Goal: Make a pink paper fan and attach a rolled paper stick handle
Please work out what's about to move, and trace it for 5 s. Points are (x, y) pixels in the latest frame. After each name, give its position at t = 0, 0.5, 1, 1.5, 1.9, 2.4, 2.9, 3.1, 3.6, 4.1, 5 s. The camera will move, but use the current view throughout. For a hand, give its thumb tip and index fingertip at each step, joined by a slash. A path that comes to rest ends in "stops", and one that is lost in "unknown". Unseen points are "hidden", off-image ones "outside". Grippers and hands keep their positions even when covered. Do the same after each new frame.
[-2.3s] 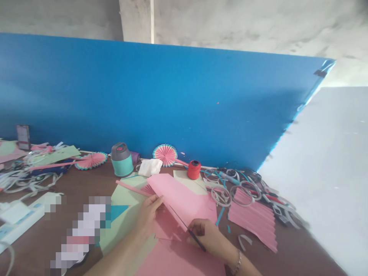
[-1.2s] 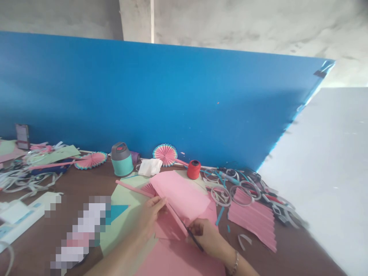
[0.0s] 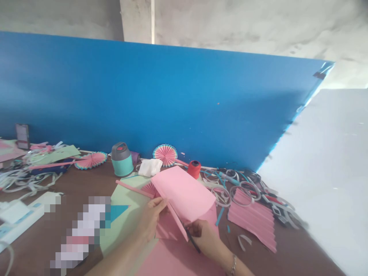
black-handled scissors: (191, 238) (193, 239) (197, 243) (199, 238) (199, 237) (197, 235) (193, 230) (192, 230) (191, 228) (189, 233) (184, 229)
flat pink paper sheet: (184, 193) (186, 189) (181, 194) (181, 195) (181, 194) (174, 187) (182, 193) (179, 196) (181, 197) (183, 193) (189, 198)
rolled pink paper stick: (175, 216) (176, 216) (179, 217) (180, 218) (180, 218) (173, 211) (177, 218) (177, 218) (177, 219) (177, 220) (179, 225)
left hand: (170, 200)/(171, 205) (168, 197)/(170, 202) (170, 200)/(168, 207) (171, 202)/(170, 204) (171, 202)/(170, 204) (164, 194)/(166, 197) (169, 199)/(170, 198) (169, 199)/(170, 198) (169, 199)/(169, 195) (169, 198)/(167, 193) (173, 203)/(171, 199)
right hand: (186, 238)/(181, 238) (185, 235)/(192, 243) (187, 242)/(184, 243) (185, 240)/(185, 240) (188, 238)/(193, 240) (197, 248)/(198, 248) (194, 244)/(192, 243) (192, 244)/(192, 244) (197, 231)/(196, 244) (184, 243)/(191, 247) (177, 234)/(183, 239)

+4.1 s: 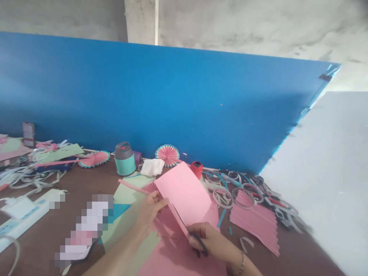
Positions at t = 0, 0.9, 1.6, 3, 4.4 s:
flat pink paper sheet: (185, 194) (191, 199) (192, 201) stops
rolled pink paper stick: (179, 220) (181, 225) (181, 228) (181, 230) (182, 232)
left hand: (171, 199)/(169, 193) (175, 203)/(172, 199) (175, 204)/(172, 196) (173, 201)/(171, 200) (170, 196)/(169, 203)
right hand: (185, 243)/(192, 248) (179, 234)/(185, 239) (178, 238)/(182, 239) (177, 239)/(181, 242) (178, 242)/(179, 240)

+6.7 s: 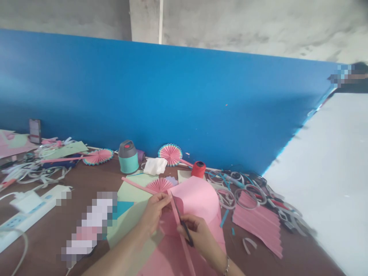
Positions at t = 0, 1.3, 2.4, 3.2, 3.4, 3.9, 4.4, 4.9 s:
black-handled scissors: (183, 223) (196, 210) (208, 213) stops
flat pink paper sheet: (197, 201) (206, 203) stops
rolled pink paper stick: (182, 234) (177, 232) (189, 222) (194, 214) (198, 227) (200, 230) stops
thin white tape roll: (227, 199) (227, 199) (227, 199) (227, 199) (226, 198) (219, 188) (201, 198) (203, 202)
curled white tape scrap: hidden hidden hidden hidden hidden (216, 185) (195, 209) (186, 214)
left hand: (174, 196)/(171, 202) (177, 205)/(171, 208) (181, 207)/(176, 214) (167, 198)/(166, 199) (172, 207)/(169, 209) (167, 211)/(170, 213) (178, 210)/(182, 204) (181, 214)/(183, 213)
right hand: (175, 230)/(176, 227) (199, 216)/(198, 209) (186, 224)/(198, 236) (221, 205)/(215, 206) (233, 210)/(225, 207) (220, 196)/(216, 195) (204, 204)/(200, 207) (212, 204)/(210, 209)

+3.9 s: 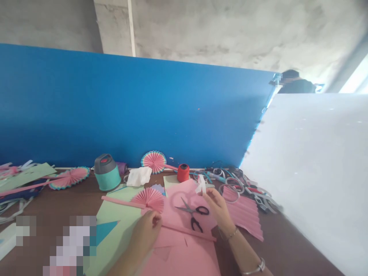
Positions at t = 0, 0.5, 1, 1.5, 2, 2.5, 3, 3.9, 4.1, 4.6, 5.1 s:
thin white tape roll: (201, 187) (184, 200) (185, 204) (208, 186) (209, 187) (202, 194) (195, 198) (186, 206) (186, 208) (187, 203) (187, 203)
curled white tape scrap: (200, 184) (181, 212) (174, 220) (175, 217) stops
left hand: (157, 221)/(160, 223) (166, 217)/(171, 211) (170, 221)/(172, 219) (168, 214)/(171, 201) (180, 160)/(185, 151) (158, 166)/(161, 155) (186, 203)/(192, 197) (176, 207)/(176, 211) (173, 206)/(171, 212) (167, 207)/(169, 209) (165, 211)/(166, 213)
right hand: (205, 194)/(202, 194) (191, 206)/(188, 209) (197, 204)/(196, 209) (218, 190)/(215, 193) (211, 190)/(209, 194) (198, 201)/(196, 192) (189, 206)/(186, 206) (184, 215)/(181, 215) (184, 214)/(182, 216) stops

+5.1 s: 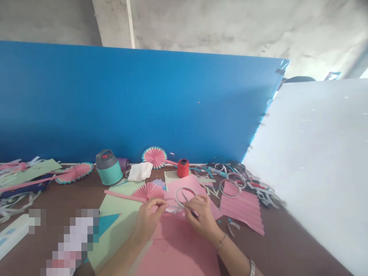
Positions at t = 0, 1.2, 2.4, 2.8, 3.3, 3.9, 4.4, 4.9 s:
thin white tape roll: (186, 197) (187, 199) (187, 198) (188, 197) (209, 183) (209, 189) stops
curled white tape scrap: (174, 210) (174, 210) (174, 210) (174, 210) (174, 210) (174, 210) (183, 195) (192, 190)
short white tape strip: (172, 200) (172, 202) (172, 201) (173, 201) (199, 192) (184, 197) (188, 199) (184, 196)
left hand: (165, 204)/(166, 206) (167, 207)/(169, 210) (165, 207)/(167, 210) (167, 210)/(170, 214) (159, 199)/(161, 202) (149, 197)/(148, 182) (142, 198)/(148, 196) (148, 196)/(153, 190)
right hand: (187, 208)/(183, 211) (186, 208)/(184, 212) (188, 208)/(182, 210) (186, 205)/(182, 211) (202, 194)/(201, 183) (190, 205)/(187, 209) (189, 204)/(187, 195) (195, 197)/(194, 193)

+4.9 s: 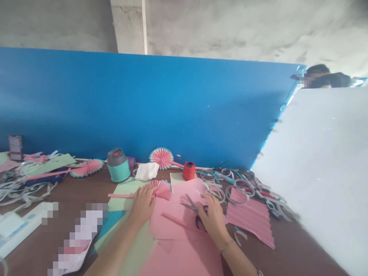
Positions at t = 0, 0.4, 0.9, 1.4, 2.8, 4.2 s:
pleated pink fan with one handle: (158, 190) (158, 190) (158, 189) (181, 203) (173, 209) (168, 208)
short white tape strip: (189, 199) (189, 199) (189, 199) (193, 198) (189, 203) (174, 197)
left hand: (153, 196)/(158, 191) (151, 201)/(158, 190) (150, 196)/(154, 198) (169, 208)/(171, 212) (167, 194)/(169, 198) (170, 190)/(171, 201)
right hand: (200, 201)/(199, 198) (194, 208)/(191, 210) (193, 210)/(190, 211) (195, 213)/(201, 202) (194, 206)/(188, 204) (177, 201)/(175, 207)

